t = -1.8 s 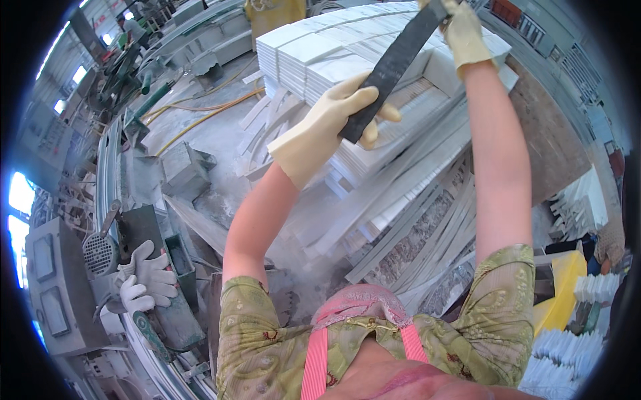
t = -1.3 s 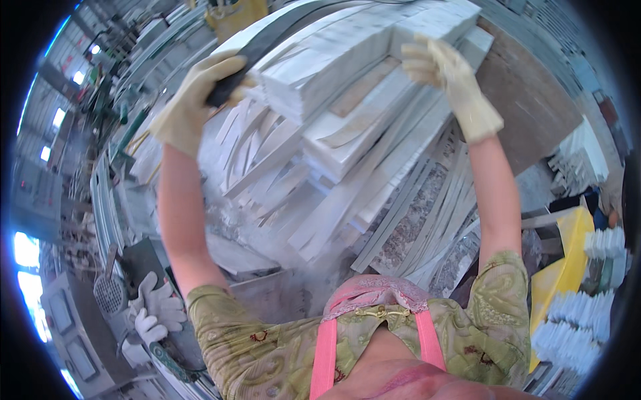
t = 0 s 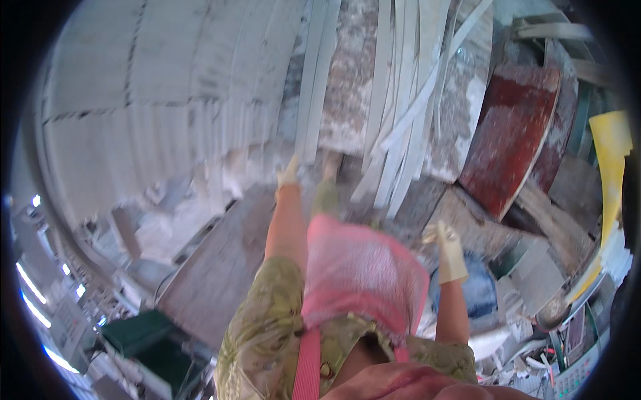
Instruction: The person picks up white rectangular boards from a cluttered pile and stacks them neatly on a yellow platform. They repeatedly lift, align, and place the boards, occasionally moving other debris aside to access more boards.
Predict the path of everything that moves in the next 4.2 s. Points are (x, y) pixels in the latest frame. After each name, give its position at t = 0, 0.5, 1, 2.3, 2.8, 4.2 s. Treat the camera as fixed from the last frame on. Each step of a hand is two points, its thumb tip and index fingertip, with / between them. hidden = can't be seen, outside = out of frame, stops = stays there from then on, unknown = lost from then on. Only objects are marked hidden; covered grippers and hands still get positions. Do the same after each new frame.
long white stone strip: (381, 78) (381, 78) (381, 78) (396, 33) (397, 82) (339, 58)
long white stone strip: (322, 70) (322, 70) (322, 70) (319, 52) (312, 47) (312, 47)
left hand: (313, 168)/(294, 151) (308, 156)/(304, 153) (295, 182)/(298, 182) (289, 191)/(294, 188) (279, 199)/(280, 199) (299, 197)/(289, 170)
right hand: (439, 222)/(429, 228) (373, 107)/(361, 87) (378, 122)/(383, 98) (384, 102)/(392, 84) (386, 112)/(399, 108) (335, 31)/(349, 22)

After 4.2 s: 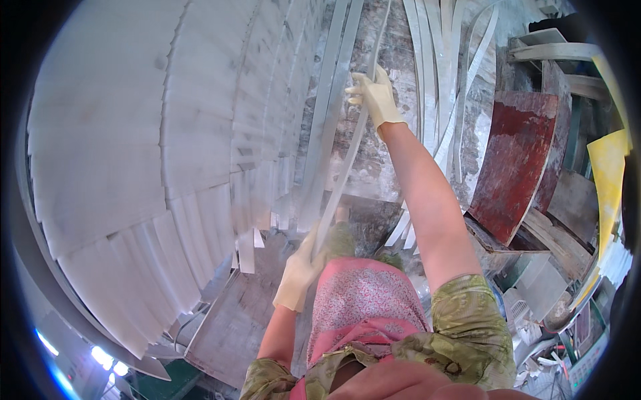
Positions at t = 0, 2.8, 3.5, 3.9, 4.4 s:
long white stone strip: (366, 110) (499, 367) (312, 80) (314, 123) (328, 77)
left hand: (326, 249)/(313, 221) (308, 275)/(275, 245) (306, 255)/(295, 243) (312, 215)/(300, 211) (317, 227)/(304, 216)

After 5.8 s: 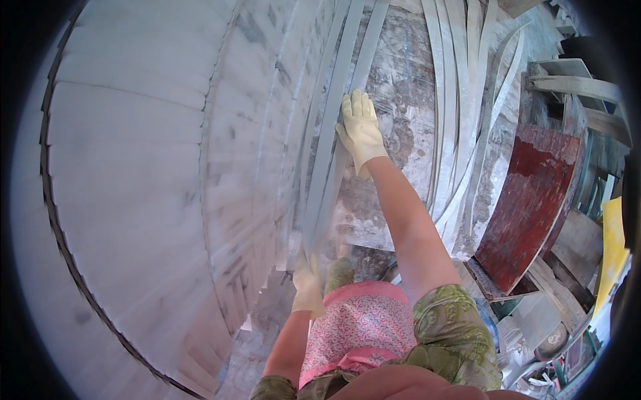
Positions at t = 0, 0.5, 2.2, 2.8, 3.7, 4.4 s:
white square stone tiles: hidden hidden hidden hidden (556, 346) (566, 333)
left hand: (311, 253)/(299, 245) (305, 249)/(298, 242) (344, 324)/(333, 305) (515, 387)/(511, 376) (568, 344)/(564, 336) (575, 340)/(573, 334)
right hand: (339, 124)/(347, 96) (341, 122)/(348, 92) (460, 338)/(456, 324) (509, 392)/(506, 385) (553, 345)/(559, 350) (561, 333)/(571, 333)

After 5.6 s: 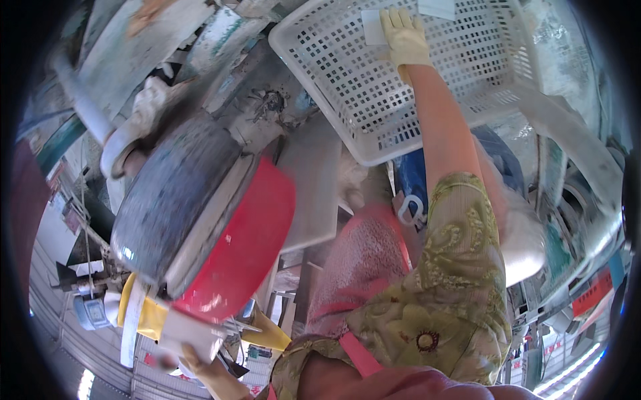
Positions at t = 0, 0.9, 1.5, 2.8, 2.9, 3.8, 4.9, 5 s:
white square stone tiles: (190, 338) (200, 318) (208, 303) (284, 365) (288, 366) (286, 368) (344, 360) (345, 359)
white square stone tile: (380, 27) (396, 53) (416, 94) (292, 371) (294, 369) (288, 366) hidden hidden
white square stone tile: (437, 7) (427, 3) (454, 126) hidden hidden hidden hidden hidden
left hand: (180, 345)/(171, 328) (220, 351)/(185, 342) (202, 322)/(198, 300) (287, 374)/(280, 355) (293, 376)/(285, 355) (295, 375)/(282, 361) (343, 366)/(343, 358) (342, 364)/(345, 357)
right hand: (379, 43)/(384, 14) (420, 3)/outside (472, 103)/(388, 52) (276, 377)/(276, 364) (277, 374)/(276, 365) (261, 382)/(259, 375) (195, 314)/(149, 309) (215, 278)/(157, 295)

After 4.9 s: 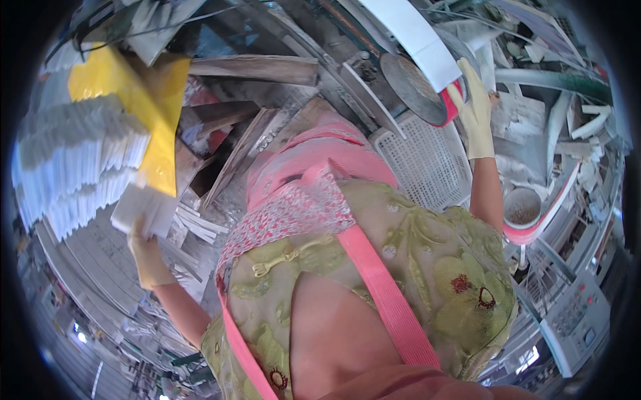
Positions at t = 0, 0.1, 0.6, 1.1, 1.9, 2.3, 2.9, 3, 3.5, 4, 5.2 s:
white square stone tiles: (144, 210) (141, 212) (150, 195) (150, 196) (138, 190) (149, 193) (150, 195) (149, 194) (149, 196) (141, 199) (153, 196)
small bunch of white tiles: (438, 66) (438, 66) (438, 46) (415, 37) (152, 188) (158, 184) hidden hidden hidden hidden hidden
small bunch of white tiles: hidden hidden hidden hidden hidden (392, 14) outside outside outside (154, 186) (161, 185)
left hand: (142, 215)/(140, 208) (137, 212)/(137, 210) (148, 191)/(142, 194) (155, 195)/(154, 193) (147, 186)/(142, 175) (146, 190)/(135, 196) (143, 191)/(143, 198) (144, 191)/(145, 195) (154, 186)/(150, 194) (152, 189)/(137, 181) (147, 194)/(134, 210)
right hand: (447, 85)/(459, 60) (443, 98)/(455, 66) (434, 65)/(438, 42) (412, 46)/(412, 20) (155, 207)/(148, 181) (388, 28)/(380, 9) (385, 13)/outside (380, 10)/outside outside (148, 194)/(144, 168) outside

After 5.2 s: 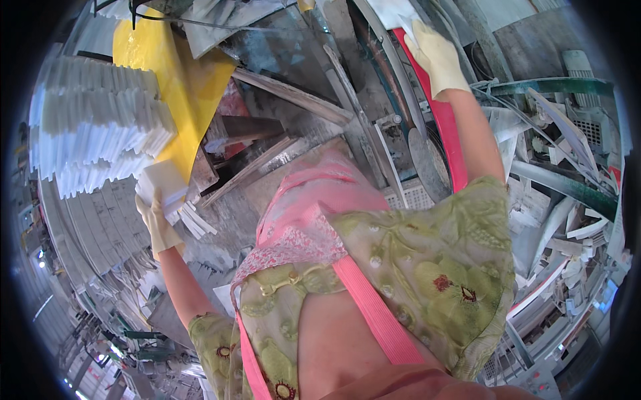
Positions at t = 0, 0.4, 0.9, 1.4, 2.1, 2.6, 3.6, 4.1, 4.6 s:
white square stone tiles: (160, 187) (162, 190) (160, 184) (161, 187) (163, 186) (165, 188) (166, 183) (162, 183) (166, 175)
small bunch of white tiles: (403, 18) (392, 8) outside (221, 103) (169, 169) (175, 170) (171, 170) (166, 171) (169, 164)
left hand: (156, 186)/(138, 192) (157, 189)/(140, 194) (165, 180)/(146, 183) (168, 180)/(148, 178) (203, 181)/(164, 205) (174, 193)/(171, 210) (180, 165)/(154, 203) (186, 175)/(143, 198) (183, 171)/(154, 186)
right hand: (407, 40)/(413, 20) (396, 30)/outside (403, 20)/(386, 2) (231, 87)/(222, 69) (157, 156)/(156, 144) (141, 149)/(146, 162) (151, 160)/(152, 167) (155, 166)/(153, 165) (160, 162)/(156, 161)

